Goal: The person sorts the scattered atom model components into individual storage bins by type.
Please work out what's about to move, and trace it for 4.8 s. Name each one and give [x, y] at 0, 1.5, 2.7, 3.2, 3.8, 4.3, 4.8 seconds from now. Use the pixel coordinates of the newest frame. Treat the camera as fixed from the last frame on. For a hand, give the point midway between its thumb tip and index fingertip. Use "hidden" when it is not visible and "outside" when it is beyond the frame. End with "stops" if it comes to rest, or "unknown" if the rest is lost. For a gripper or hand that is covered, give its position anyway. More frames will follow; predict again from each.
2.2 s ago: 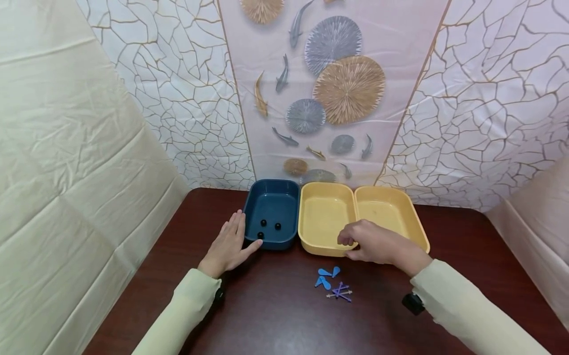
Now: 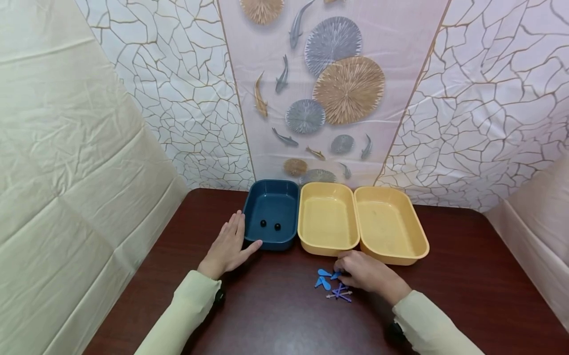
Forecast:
blue teardrop-shaped model piece: [336, 275] [346, 255] [327, 221] [324, 226] stops
right hand: [345, 276] [356, 258] [336, 225] [332, 223] [333, 222] [336, 241] [334, 263]

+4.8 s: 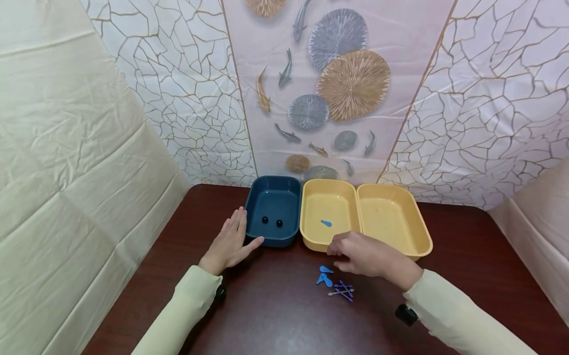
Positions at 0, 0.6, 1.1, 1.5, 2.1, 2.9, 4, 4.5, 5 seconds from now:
blue teardrop-shaped model piece: [325, 269] [325, 269] [325, 269] [324, 270] [326, 266] [328, 240] [324, 227] stops
right hand: [336, 260] [341, 275] [336, 275] [337, 273] [337, 268] [338, 241] [332, 228] [330, 226] [336, 244]

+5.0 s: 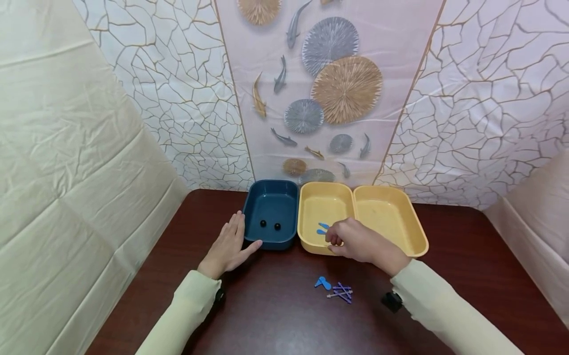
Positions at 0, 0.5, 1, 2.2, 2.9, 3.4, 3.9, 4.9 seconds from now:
blue teardrop-shaped model piece: [326, 285] [326, 285] [325, 285] [328, 271] [334, 237] [331, 229] [325, 239] [325, 239]
right hand: [332, 245] [334, 268] [332, 280] [336, 272] [340, 239] [336, 229] [332, 230] [333, 245]

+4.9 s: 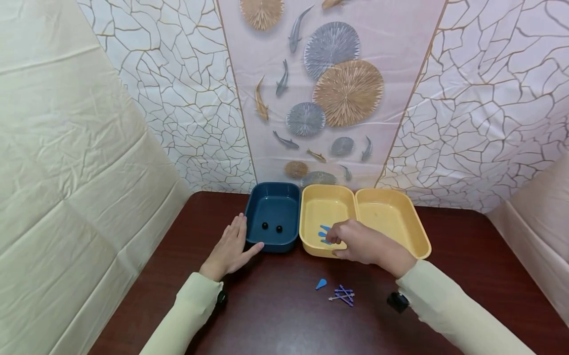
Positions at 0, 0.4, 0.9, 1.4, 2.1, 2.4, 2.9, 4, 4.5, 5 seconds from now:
blue teardrop-shaped model piece: [321, 284] [321, 284] [321, 284] [321, 284] [318, 281] [320, 276] [327, 256] [330, 230] stops
right hand: [335, 247] [330, 262] [329, 278] [330, 283] [330, 281] [330, 276] [335, 257] [336, 232] [340, 227] [352, 251]

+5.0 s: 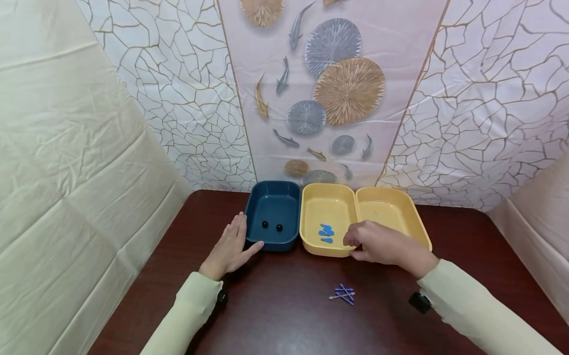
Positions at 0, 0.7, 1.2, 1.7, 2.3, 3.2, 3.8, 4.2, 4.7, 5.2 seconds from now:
thin purple connector stick: [347, 293] [347, 293] [346, 295] [345, 298] [344, 292] [381, 239] [388, 224] [383, 230] [387, 253] [387, 253]
right hand: [353, 250] [355, 292] [354, 302] [356, 303] [355, 294] [387, 241] [392, 225] [384, 230] [385, 225] [379, 241]

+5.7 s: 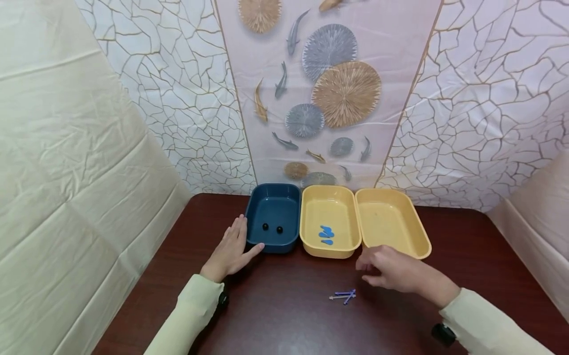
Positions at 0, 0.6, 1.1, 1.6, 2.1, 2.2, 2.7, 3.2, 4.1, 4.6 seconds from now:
thin purple connector stick: [349, 297] [349, 297] [350, 297] [354, 288] [371, 252] [377, 243] [383, 227] [381, 232] [368, 232] [368, 232]
right hand: [364, 272] [359, 291] [360, 294] [364, 285] [382, 252] [387, 244] [393, 228] [390, 232] [391, 240] [376, 270]

